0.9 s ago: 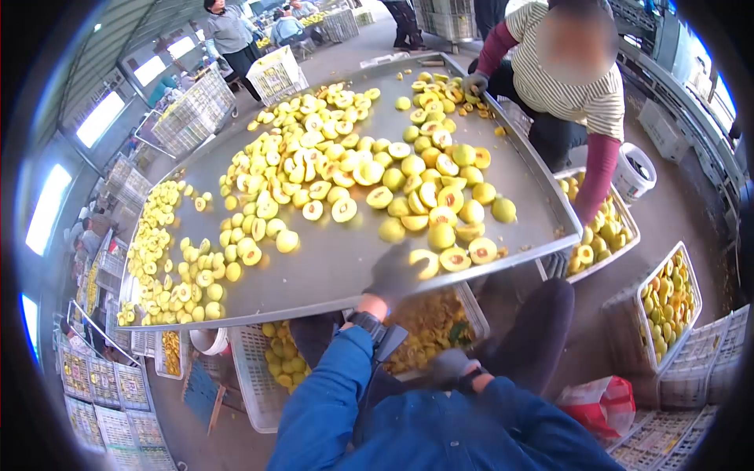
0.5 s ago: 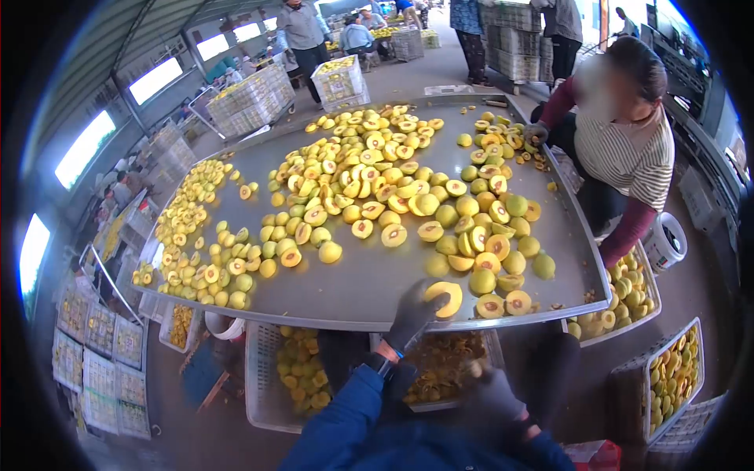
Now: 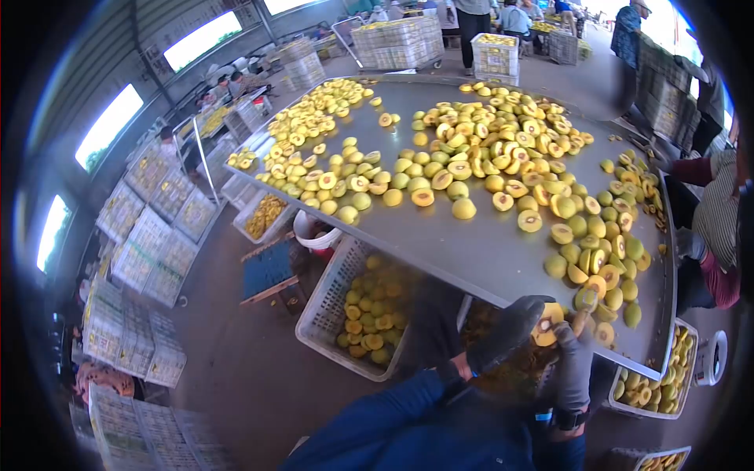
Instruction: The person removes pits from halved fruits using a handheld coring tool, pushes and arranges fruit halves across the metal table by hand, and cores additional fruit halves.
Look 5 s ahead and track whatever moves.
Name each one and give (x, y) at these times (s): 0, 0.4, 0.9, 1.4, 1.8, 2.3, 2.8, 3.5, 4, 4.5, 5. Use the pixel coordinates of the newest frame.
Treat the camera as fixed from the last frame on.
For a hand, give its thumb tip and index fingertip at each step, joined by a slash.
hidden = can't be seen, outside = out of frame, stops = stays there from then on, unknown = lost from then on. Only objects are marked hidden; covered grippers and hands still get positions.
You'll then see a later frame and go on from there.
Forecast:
yellow peach half: (545, 324) (518, 312) (542, 323) (537, 327) (545, 344) (533, 325) (515, 309) hidden hidden hidden hidden
yellow peach half: (503, 201) (503, 201) (503, 201) (503, 201) (503, 201) (503, 201) (503, 201) (503, 201) (517, 251) (514, 317) (520, 345)
wooden-handled coring tool: (581, 316) (551, 333) (533, 339) (530, 352) (521, 362) (523, 356) (525, 348) (529, 379) (564, 322) (527, 335) (515, 358)
left hand: (532, 310)/(538, 296) (510, 295)/(524, 293) (524, 307)/(539, 301) (526, 306)/(538, 305) (543, 317)/(554, 319) (533, 322)/(523, 288) (513, 322)/(509, 296) (497, 208)/(494, 193) (520, 251)/(519, 230) (518, 325)/(509, 291) (526, 324)/(527, 298)
right hand: (560, 323)/(558, 311) (539, 341)/(552, 336) (526, 354)/(538, 357) (516, 370)/(524, 356) (516, 381)/(522, 366) (514, 376)/(519, 366) (519, 362)/(531, 355) (522, 381)/(531, 380) (551, 326)/(561, 318) (521, 344)/(531, 348) (512, 371)/(519, 348)

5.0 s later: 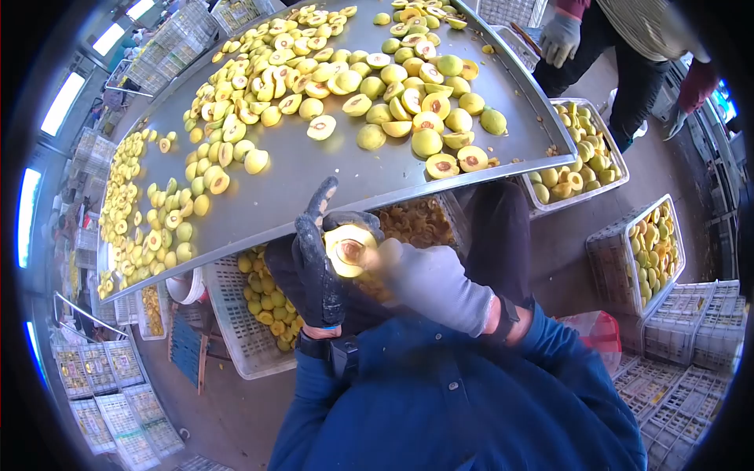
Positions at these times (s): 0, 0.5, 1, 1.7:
yellow peach half: (349, 250) (359, 252) (352, 227) (344, 235)
wooden-handled coring tool: (372, 258) (377, 254) (375, 235) (362, 247)
left hand: (328, 228)/(317, 200) (345, 216)/(360, 200) (326, 222)/(338, 198) (294, 229)/(330, 200)
right hand: (383, 271)/(364, 248) (389, 283)/(402, 254) (363, 254)/(363, 249) (372, 271)/(384, 257)

